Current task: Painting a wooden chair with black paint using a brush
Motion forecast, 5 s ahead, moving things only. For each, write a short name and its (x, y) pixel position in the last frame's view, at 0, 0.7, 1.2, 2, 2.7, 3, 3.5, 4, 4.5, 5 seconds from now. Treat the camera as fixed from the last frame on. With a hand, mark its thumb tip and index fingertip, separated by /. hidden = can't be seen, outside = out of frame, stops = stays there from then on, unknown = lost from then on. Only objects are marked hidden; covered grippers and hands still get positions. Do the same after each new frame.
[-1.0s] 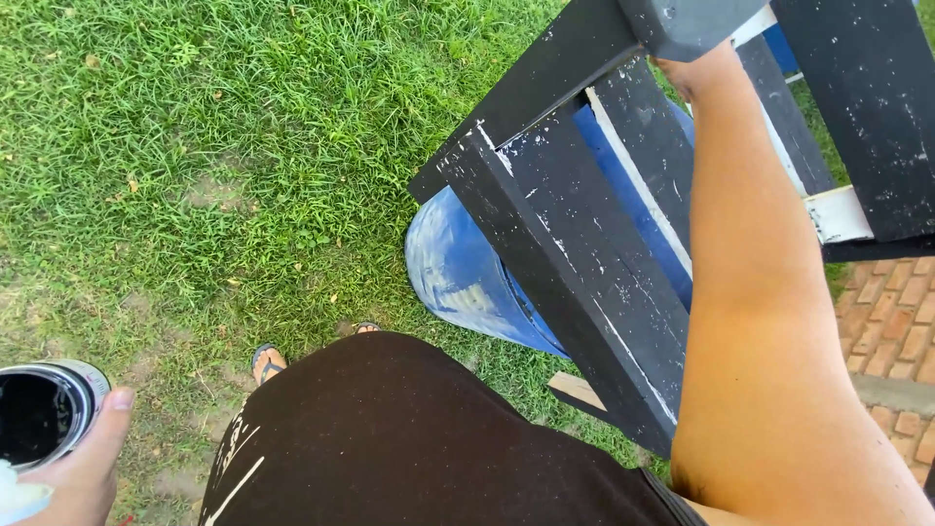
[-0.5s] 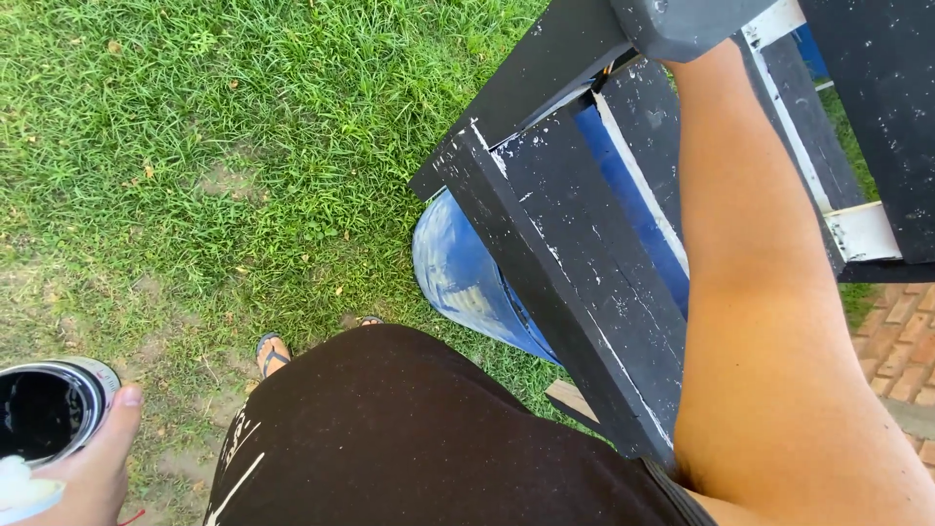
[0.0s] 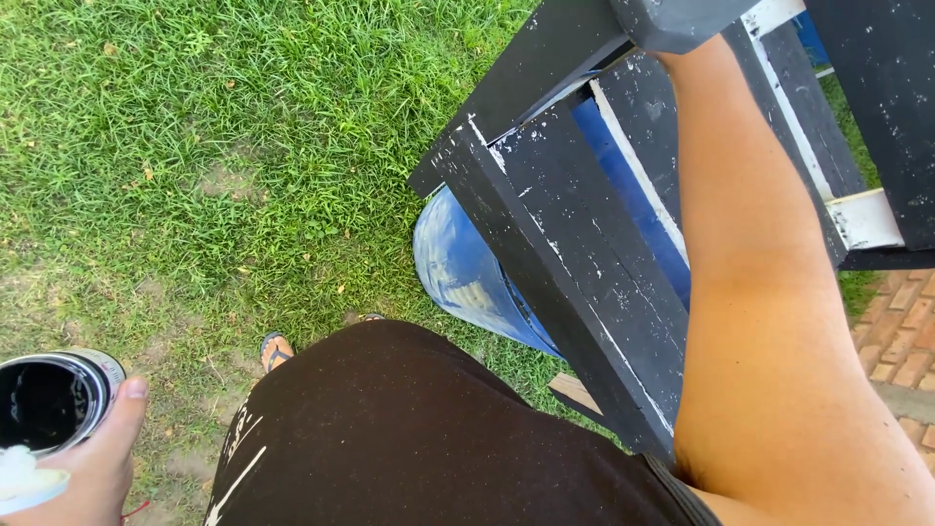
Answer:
jar of black paint with white flip lid: (51, 402) (174, 364) (462, 502) outside (866, 499) (889, 451) outside outside (916, 450) (886, 441)
paintbrush with pale wooden handle: hidden (681, 361) outside outside outside outside outside outside outside outside
left hand: outside/(73, 389) (232, 383)/(159, 311) outside/(489, 469) outside (866, 520)/(878, 473) (883, 453)/(896, 427) outside outside (906, 442)/(918, 436) (887, 442)/(884, 427)
right hand: (672, 32)/(660, 39) (704, 394)/(718, 388) outside outside outside outside outside outside outside outside

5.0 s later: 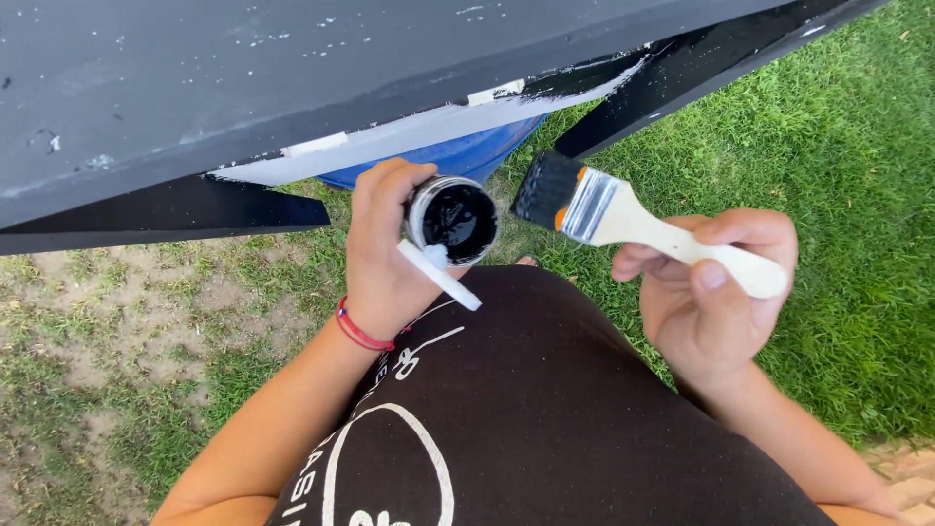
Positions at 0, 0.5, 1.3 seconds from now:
jar of black paint with white flip lid: (453, 219) (339, 276) (295, 293)
paintbrush with pale wooden handle: (643, 226) (449, 200) (452, 175)
left hand: (475, 240)/(432, 173) (376, 285)/(310, 232) (325, 312)/(271, 243)
right hand: (701, 266)/(707, 234) (475, 225)/(462, 207) (469, 209)/(462, 185)

